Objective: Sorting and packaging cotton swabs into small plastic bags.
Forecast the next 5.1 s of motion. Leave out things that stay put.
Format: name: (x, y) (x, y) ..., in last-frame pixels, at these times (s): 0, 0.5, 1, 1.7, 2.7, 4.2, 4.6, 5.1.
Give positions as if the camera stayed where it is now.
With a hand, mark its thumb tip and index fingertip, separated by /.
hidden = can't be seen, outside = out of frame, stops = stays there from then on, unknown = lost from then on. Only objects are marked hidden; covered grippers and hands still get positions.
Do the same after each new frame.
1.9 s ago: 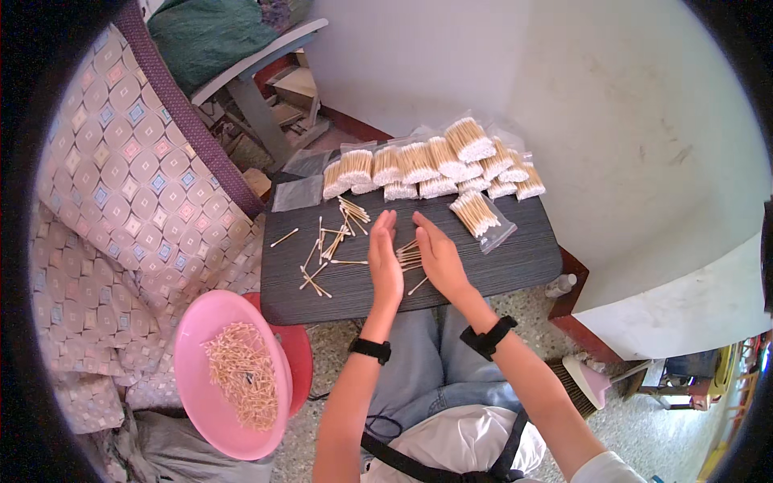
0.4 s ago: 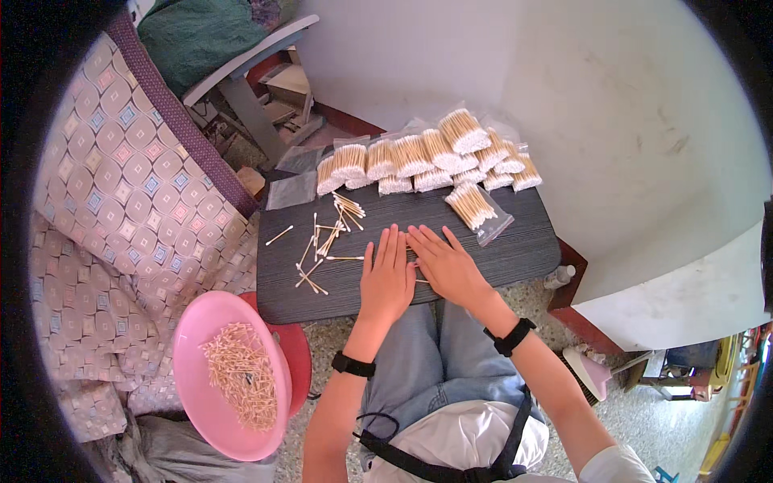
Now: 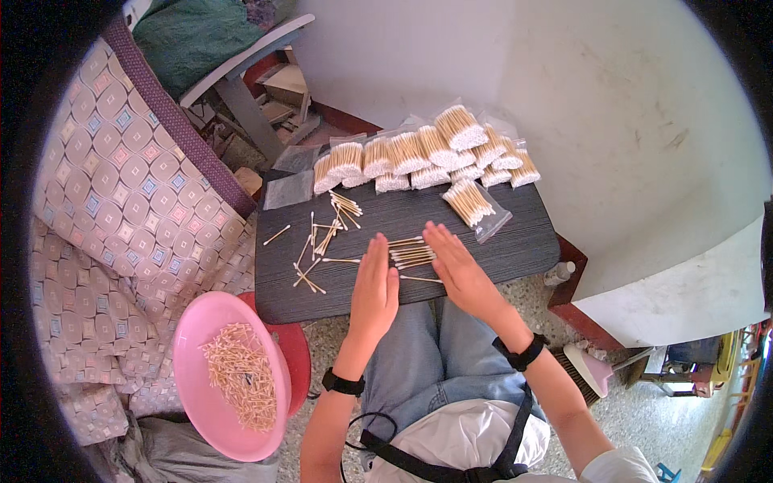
single cotton swab: (342, 260) (342, 260) (342, 260) (342, 260) (342, 260) (343, 255) (387, 228) hidden
single cotton swab: (419, 279) (412, 268) (404, 263) hidden hidden hidden hidden hidden
left hand: (399, 272)/(389, 240) (388, 258)/(375, 230) (379, 262)/(374, 229) (378, 262)/(370, 231) (379, 261)/(373, 231) (349, 259)/(347, 254) (387, 229)/(386, 227) (392, 234)/(399, 225)
right hand: (430, 267)/(425, 233) (408, 269)/(417, 215) (407, 261)/(410, 215) (413, 250)/(415, 215) (418, 242)/(416, 216) (418, 239)/(415, 226) (420, 238)/(417, 223) (418, 245)/(408, 230)

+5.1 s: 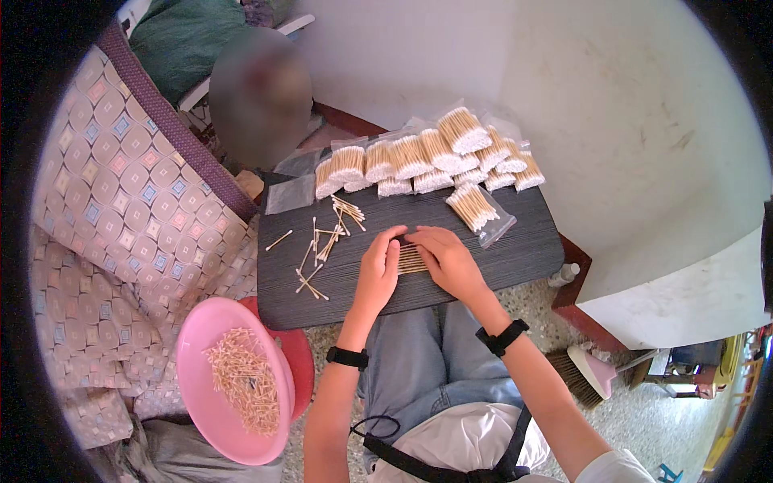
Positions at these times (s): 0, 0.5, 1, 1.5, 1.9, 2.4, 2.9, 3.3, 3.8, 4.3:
bunch of cotton swabs: (411, 258) (406, 262) (406, 262) (409, 263) (409, 261) (407, 259) (408, 259) (410, 261) (422, 273) (435, 272)
left hand: (395, 239)/(402, 229) (373, 236)/(377, 216) (368, 230)/(373, 211) (381, 239)/(380, 220) (408, 274)/(403, 246) (406, 268)/(406, 256) (403, 263)/(399, 258) (404, 265)/(399, 260) (418, 272)/(418, 268) (430, 274)/(427, 267)
right hand: (421, 249)/(411, 234) (416, 242)/(408, 228) (416, 235)/(407, 221) (418, 249)/(411, 229) (422, 273)/(411, 249) (425, 267)/(413, 252) (421, 266)/(419, 258) (423, 267)/(418, 255) (437, 280)/(426, 262) (447, 282)/(441, 264)

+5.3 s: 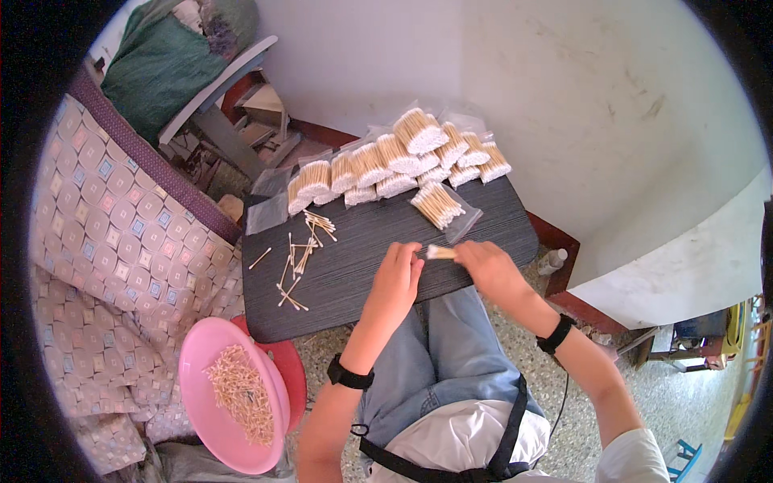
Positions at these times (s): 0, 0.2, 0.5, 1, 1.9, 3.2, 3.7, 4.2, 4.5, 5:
bunch of cotton swabs: (444, 252) (482, 231) (482, 239) (475, 238) (468, 212) (457, 204) hidden hidden hidden hidden
left hand: (424, 264)/(422, 254) (446, 259)/(442, 244) (459, 242)/(453, 232) (453, 233)/(449, 232) (458, 231)/(453, 212) (462, 234)/(459, 228) stops
right hand: (463, 263)/(461, 256) (490, 244)/(493, 244) (490, 248)/(496, 250) (484, 247)/(490, 250) (472, 221)/(478, 221) (472, 217)/(477, 204) (470, 217)/(473, 208) stops

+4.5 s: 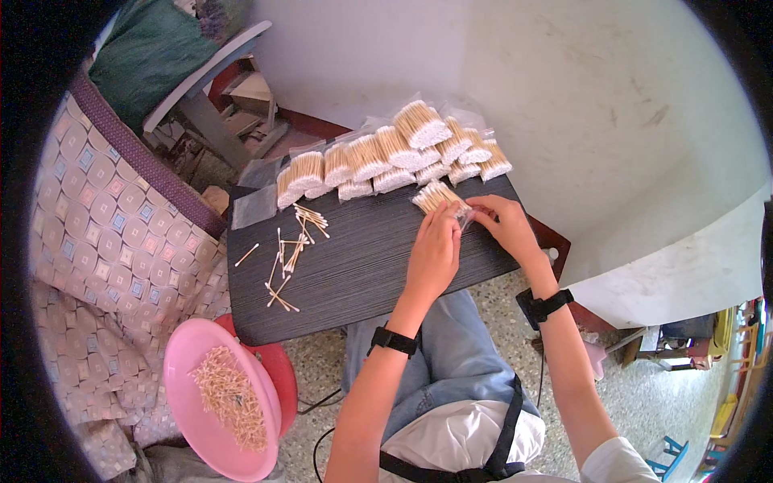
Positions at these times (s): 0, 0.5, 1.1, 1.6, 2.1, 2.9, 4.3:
right hand: (473, 215)/(472, 204) (468, 215)/(470, 207) (469, 212)/(474, 208) (517, 273)/(510, 244) outside outside (469, 233)/(466, 220)

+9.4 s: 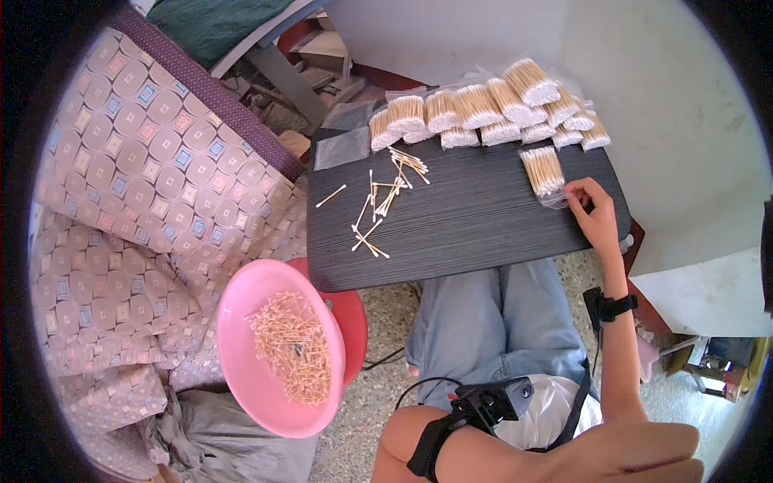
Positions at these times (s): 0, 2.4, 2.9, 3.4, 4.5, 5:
right hand: (570, 196)/(569, 191) (574, 194)/(572, 188) (573, 193)/(572, 187) (572, 198)/(571, 192) (578, 200)/(576, 189) (548, 434)/(578, 423)

